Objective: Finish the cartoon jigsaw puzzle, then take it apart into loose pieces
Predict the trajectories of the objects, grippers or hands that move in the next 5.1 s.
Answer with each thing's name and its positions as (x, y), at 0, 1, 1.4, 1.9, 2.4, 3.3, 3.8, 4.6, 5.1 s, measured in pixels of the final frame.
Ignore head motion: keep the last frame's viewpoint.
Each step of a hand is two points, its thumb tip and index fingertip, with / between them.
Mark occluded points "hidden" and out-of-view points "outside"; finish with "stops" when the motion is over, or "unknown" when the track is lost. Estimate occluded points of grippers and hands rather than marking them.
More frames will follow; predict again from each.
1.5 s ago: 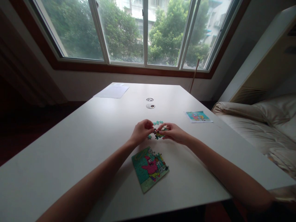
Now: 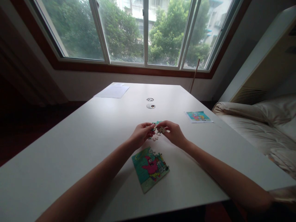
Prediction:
cartoon jigsaw puzzle section: (151, 169) (151, 169) (151, 169) (151, 169) (151, 169) (151, 169) (152, 156) stops
bunch of loose jigsaw pieces: (157, 129) (157, 130) (157, 131) (155, 130) (155, 130) (147, 128) stops
left hand: (157, 125)/(155, 127) (156, 127)/(155, 128) (155, 126)/(154, 129) (145, 135)/(142, 137) (155, 145)/(158, 145) (140, 130)/(139, 128) (143, 159)/(143, 146) (148, 165)/(146, 145) (149, 167)/(144, 145)
right hand: (160, 130)/(157, 126) (160, 125)/(158, 126) (161, 129)/(160, 128) (172, 146)/(171, 143) (171, 139)/(168, 128) (149, 137)/(147, 129) (168, 162)/(158, 145) (161, 150)/(157, 146) (163, 165)/(158, 144)

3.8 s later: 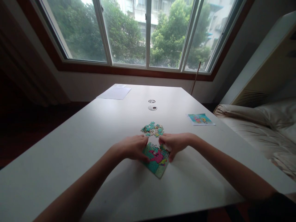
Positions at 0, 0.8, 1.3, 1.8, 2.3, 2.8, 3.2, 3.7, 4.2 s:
cartoon jigsaw puzzle section: (156, 158) (158, 161) (157, 160) (159, 160) (159, 161) (159, 153) (160, 140) (158, 135) (158, 132)
left hand: (148, 161)/(147, 148) (152, 167)/(150, 147) (154, 169)/(148, 147) (153, 175)/(149, 151) (150, 175)/(151, 159) (151, 171)/(152, 158) (157, 139)/(155, 140) (154, 133)/(151, 131) (152, 134)/(152, 130)
right hand: (172, 165)/(161, 147) (165, 152)/(161, 148) (167, 167)/(162, 146) (170, 165)/(161, 147) (164, 156)/(165, 152) (164, 146)/(166, 146) (165, 135)/(163, 138) (163, 133)/(162, 132) (161, 134)/(161, 129)

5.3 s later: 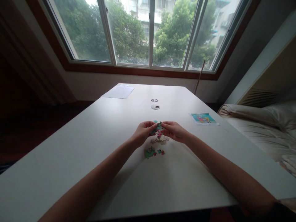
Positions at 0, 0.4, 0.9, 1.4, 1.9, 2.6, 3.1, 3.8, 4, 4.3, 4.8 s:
left hand: (159, 125)/(158, 127) (160, 127)/(158, 129) (155, 130)/(154, 123) (158, 126)/(156, 125) (159, 128)/(158, 128) (159, 127)/(156, 128) (158, 127)/(154, 127) (157, 126)/(157, 127) (155, 130)/(155, 124) (153, 130)/(155, 126) (152, 136)/(154, 137)
right hand: (161, 124)/(160, 125) (162, 121)/(161, 122) (158, 131)/(159, 128) (159, 127)/(159, 123) (162, 123)/(162, 121) (162, 124)/(160, 122) (160, 126)/(160, 125) (161, 127)/(160, 125) (162, 130)/(160, 128) (163, 144)/(159, 136) (163, 128)/(162, 128)

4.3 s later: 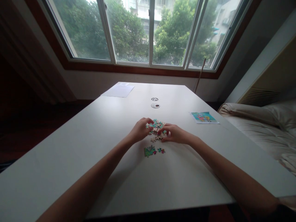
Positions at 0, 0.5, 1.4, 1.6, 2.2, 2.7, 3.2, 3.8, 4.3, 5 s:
left hand: (153, 129)/(154, 125) (152, 134)/(153, 135) (155, 126)/(155, 125) (155, 124)/(155, 126) (153, 126)/(151, 128) (149, 156)/(146, 146) (146, 156)/(148, 147) (147, 154)/(150, 146) (153, 130)/(152, 134) (150, 154)/(150, 149)
right hand: (163, 142)/(159, 135) (163, 126)/(162, 126) (162, 121)/(160, 123) (160, 123)/(159, 124) (160, 126)/(160, 128) (160, 138)/(159, 133) (163, 147)/(161, 144) (154, 153)/(154, 147) (159, 130)/(158, 128) (157, 156)/(156, 151)

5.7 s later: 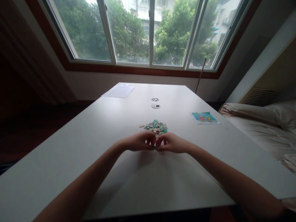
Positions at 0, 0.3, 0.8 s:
small green jigsaw fragment: (154, 147) (154, 128) hidden
left hand: (154, 148)/(154, 146) (151, 129)/(149, 127) (143, 125)/(143, 123)
right hand: (158, 150)/(157, 149) (158, 129)/(157, 131) (153, 127)/(155, 128)

